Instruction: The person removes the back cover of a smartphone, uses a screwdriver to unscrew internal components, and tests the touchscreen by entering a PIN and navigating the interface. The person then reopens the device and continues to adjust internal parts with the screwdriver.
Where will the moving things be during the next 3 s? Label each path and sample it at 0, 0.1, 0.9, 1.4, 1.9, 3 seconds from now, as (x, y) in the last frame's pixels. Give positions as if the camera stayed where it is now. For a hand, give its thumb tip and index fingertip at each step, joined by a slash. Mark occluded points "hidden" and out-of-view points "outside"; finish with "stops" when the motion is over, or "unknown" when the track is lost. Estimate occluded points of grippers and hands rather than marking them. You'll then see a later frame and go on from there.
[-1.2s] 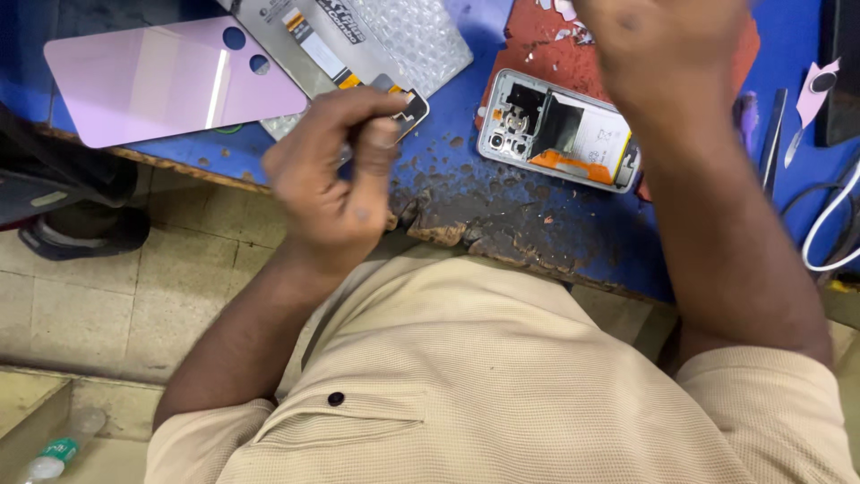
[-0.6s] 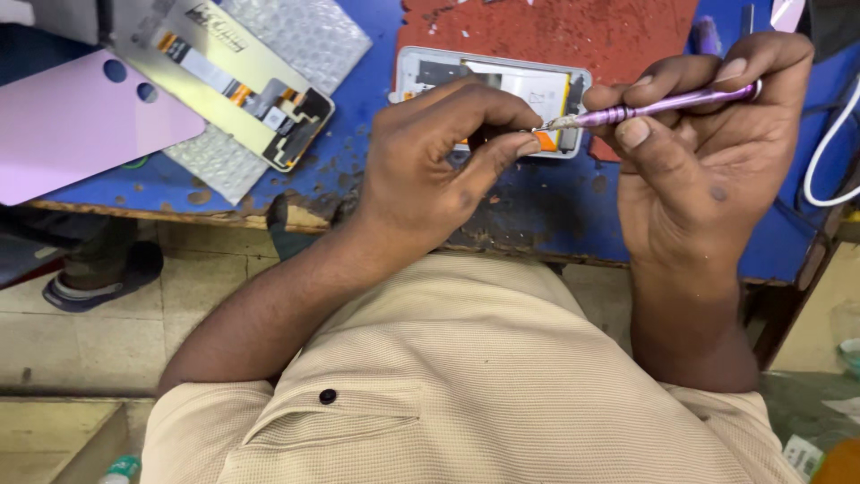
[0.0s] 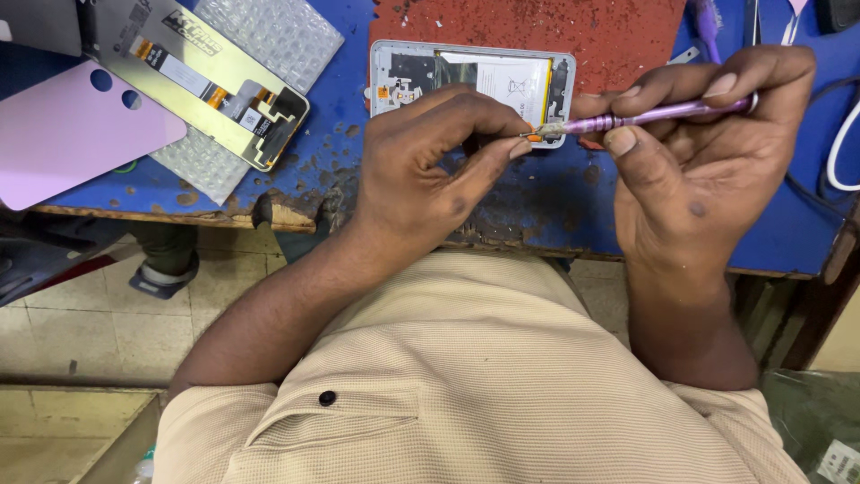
purple precision screwdriver: (648, 117) (649, 121) (684, 119) (651, 104) (637, 97) (629, 90)
left hand: (521, 141)/(518, 130) (522, 144)/(518, 133) (496, 136)/(497, 122) (480, 141)/(492, 127) (483, 140)/(496, 122) (499, 141)/(495, 132)
right hand: (617, 122)/(716, 93) (618, 124)/(712, 106) (645, 114)/(730, 110) (625, 104)/(692, 97) (616, 91)/(675, 83) (591, 87)/(630, 60)

